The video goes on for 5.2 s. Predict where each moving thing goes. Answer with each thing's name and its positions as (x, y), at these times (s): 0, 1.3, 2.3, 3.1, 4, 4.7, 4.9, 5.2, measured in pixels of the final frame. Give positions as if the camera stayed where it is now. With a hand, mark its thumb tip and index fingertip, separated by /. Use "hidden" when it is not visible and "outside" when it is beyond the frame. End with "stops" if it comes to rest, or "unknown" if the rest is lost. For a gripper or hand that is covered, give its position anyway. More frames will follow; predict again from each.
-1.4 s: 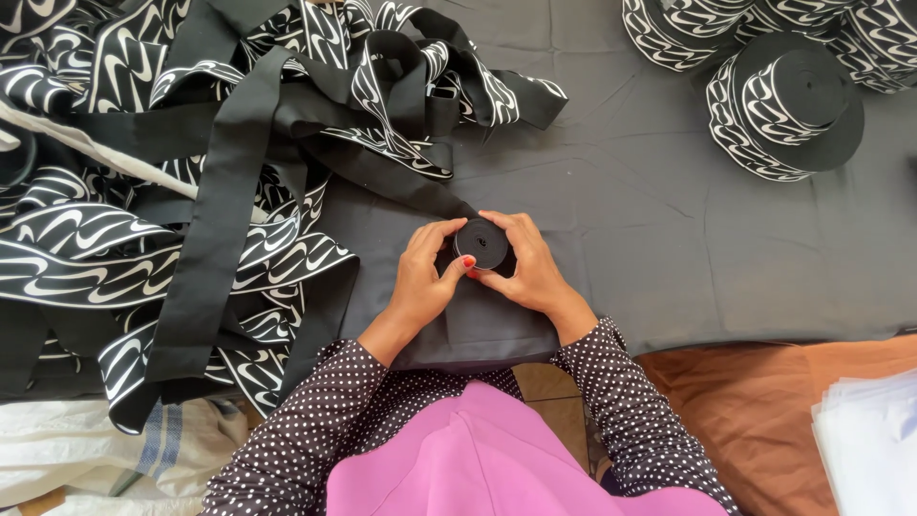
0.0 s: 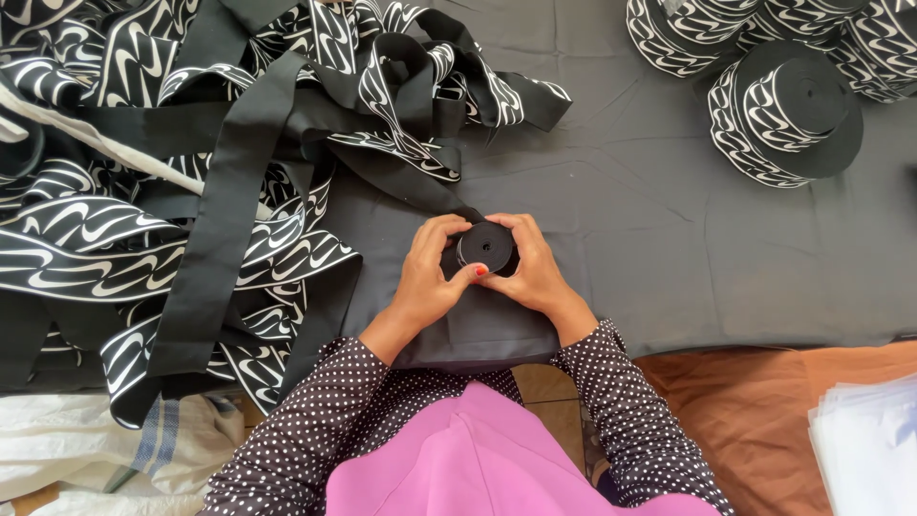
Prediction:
small roll of black-and-white patterned elastic band: (486, 248) (485, 250) (509, 272) (519, 232) (487, 265) (487, 254) stops
left hand: (488, 267)/(470, 225) (488, 267)/(472, 225) (419, 215)/(397, 207) (442, 260)/(457, 252) (445, 234)/(485, 211) (455, 252)/(462, 235) (476, 268)/(462, 235) (475, 267)/(462, 236)
right hand: (469, 279)/(490, 220) (471, 277)/(480, 219) (514, 294)/(497, 239) (498, 249)/(525, 203) (471, 289)/(481, 235) (471, 277)/(473, 221) (468, 277)/(478, 226) (460, 292)/(469, 221)

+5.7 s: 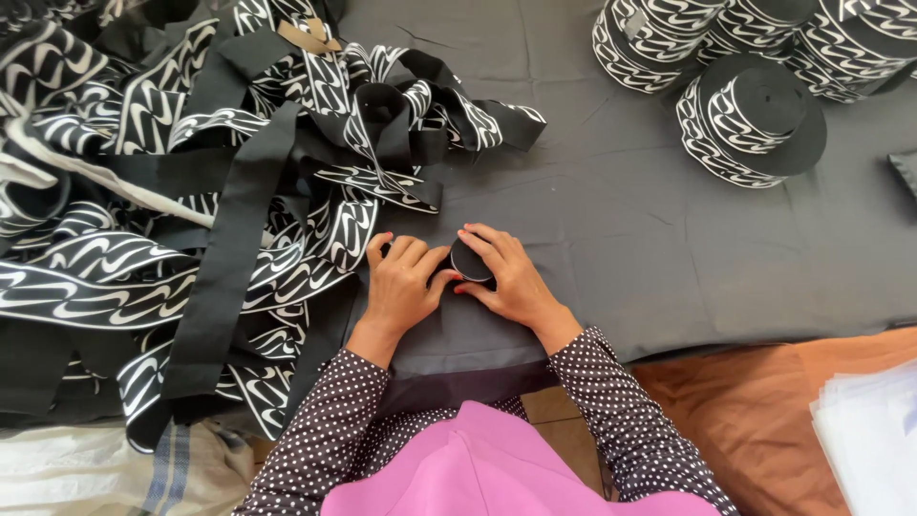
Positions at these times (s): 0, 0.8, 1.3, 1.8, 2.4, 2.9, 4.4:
left hand: (457, 270)/(445, 249) (456, 264)/(444, 239) (475, 274)/(449, 237) (471, 279)/(455, 239) (480, 278)/(458, 238) (470, 268)/(453, 240) (474, 270)/(452, 237)
right hand: (455, 287)/(460, 233) (466, 278)/(485, 212) (465, 274)/(481, 219) (465, 288)/(478, 215) (463, 279)/(482, 217) (452, 287)/(457, 231) (452, 299)/(489, 215)

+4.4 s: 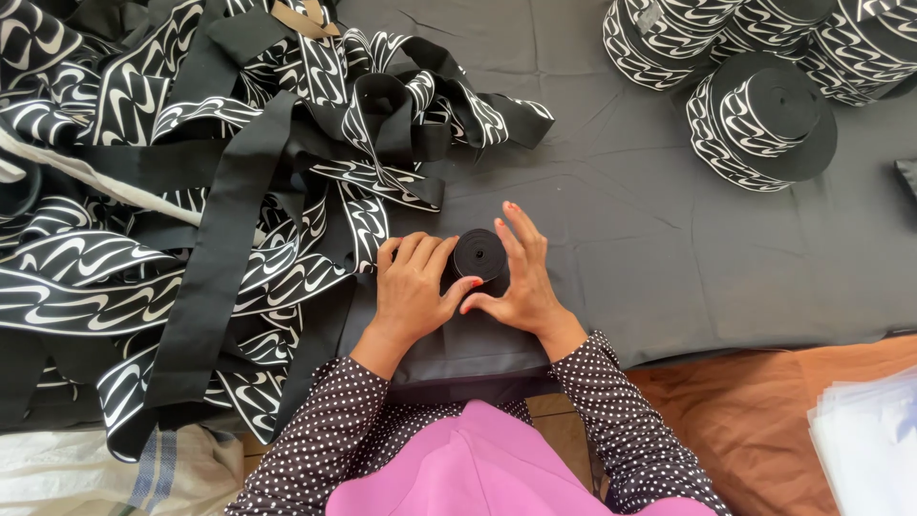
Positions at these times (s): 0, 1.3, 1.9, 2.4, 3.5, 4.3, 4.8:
small roll of black-and-white patterned elastic band: (479, 257) (491, 258) (512, 242) (517, 238) (498, 253) (476, 267) (479, 258)
left hand: (477, 274)/(455, 239) (429, 290)/(428, 278) (455, 256)/(450, 262) (405, 237)/(411, 233) (459, 262)/(465, 259) (457, 262)/(447, 249) (470, 265)/(465, 233)
right hand: (454, 304)/(496, 219) (469, 273)/(492, 220) (511, 244)/(537, 207) (513, 240)/(543, 207) (525, 229)/(504, 212) (502, 244)/(493, 223) (467, 281)/(487, 228)

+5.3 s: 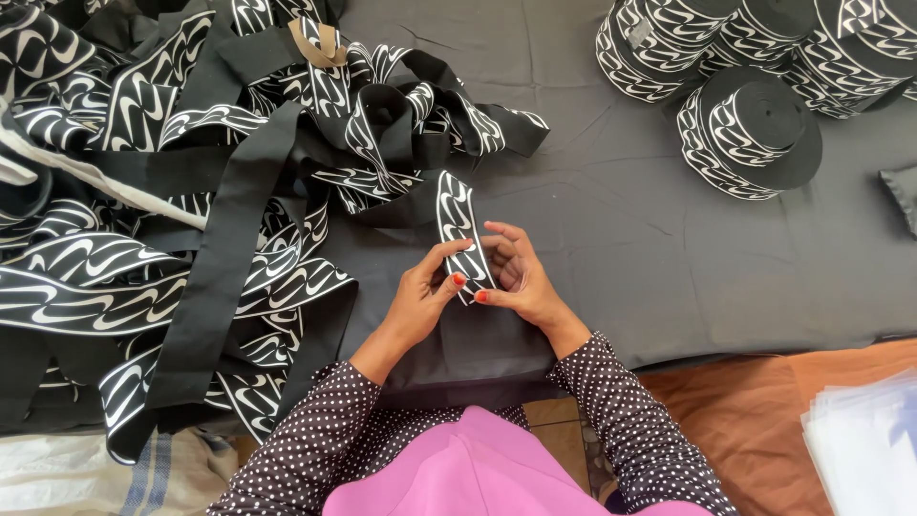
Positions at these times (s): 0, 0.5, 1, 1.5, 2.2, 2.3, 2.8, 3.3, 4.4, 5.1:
small roll of black-and-white patterned elastic band: (471, 272) (460, 264) (449, 267) (462, 271) (464, 271) (465, 270) (464, 272) (467, 269) stops
left hand: (463, 274)/(467, 245) (474, 282)/(465, 238) (460, 285)/(430, 228) (469, 296)/(460, 246) (474, 298)/(455, 238) (474, 298)/(449, 233) (477, 298)/(451, 240) (472, 295)/(456, 240) stops
right hand: (472, 299)/(487, 224) (489, 277)/(498, 213) (473, 270)/(498, 215) (518, 247)/(503, 243) (490, 258)/(482, 234) (493, 259)/(486, 228) (474, 295)/(481, 243) (490, 265)/(493, 254) (466, 302)/(475, 241) (462, 301)/(474, 236)

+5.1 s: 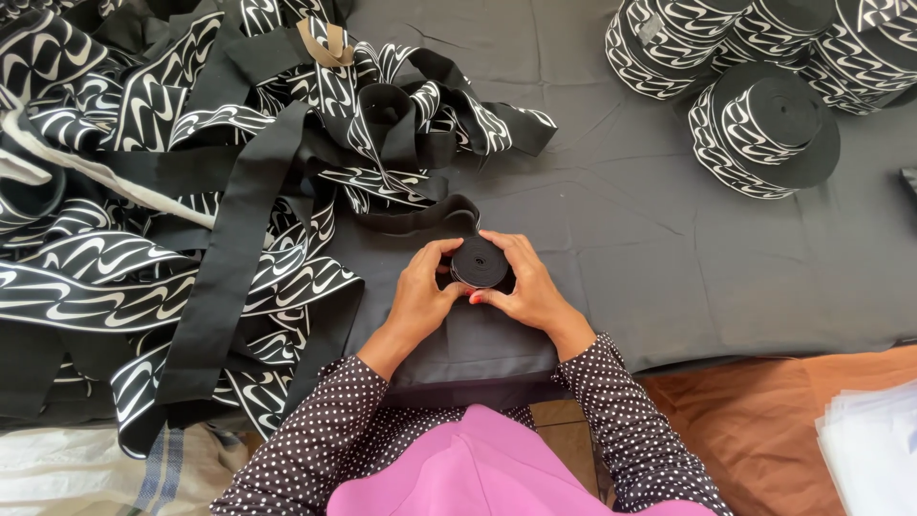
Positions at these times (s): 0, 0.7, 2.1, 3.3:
left hand: (474, 289)/(461, 243) (477, 285)/(470, 253) (469, 266)/(461, 236) (504, 308)/(496, 244)
right hand: (469, 299)/(481, 234) (464, 306)/(488, 240) (464, 291)/(491, 225) (468, 294)/(505, 208)

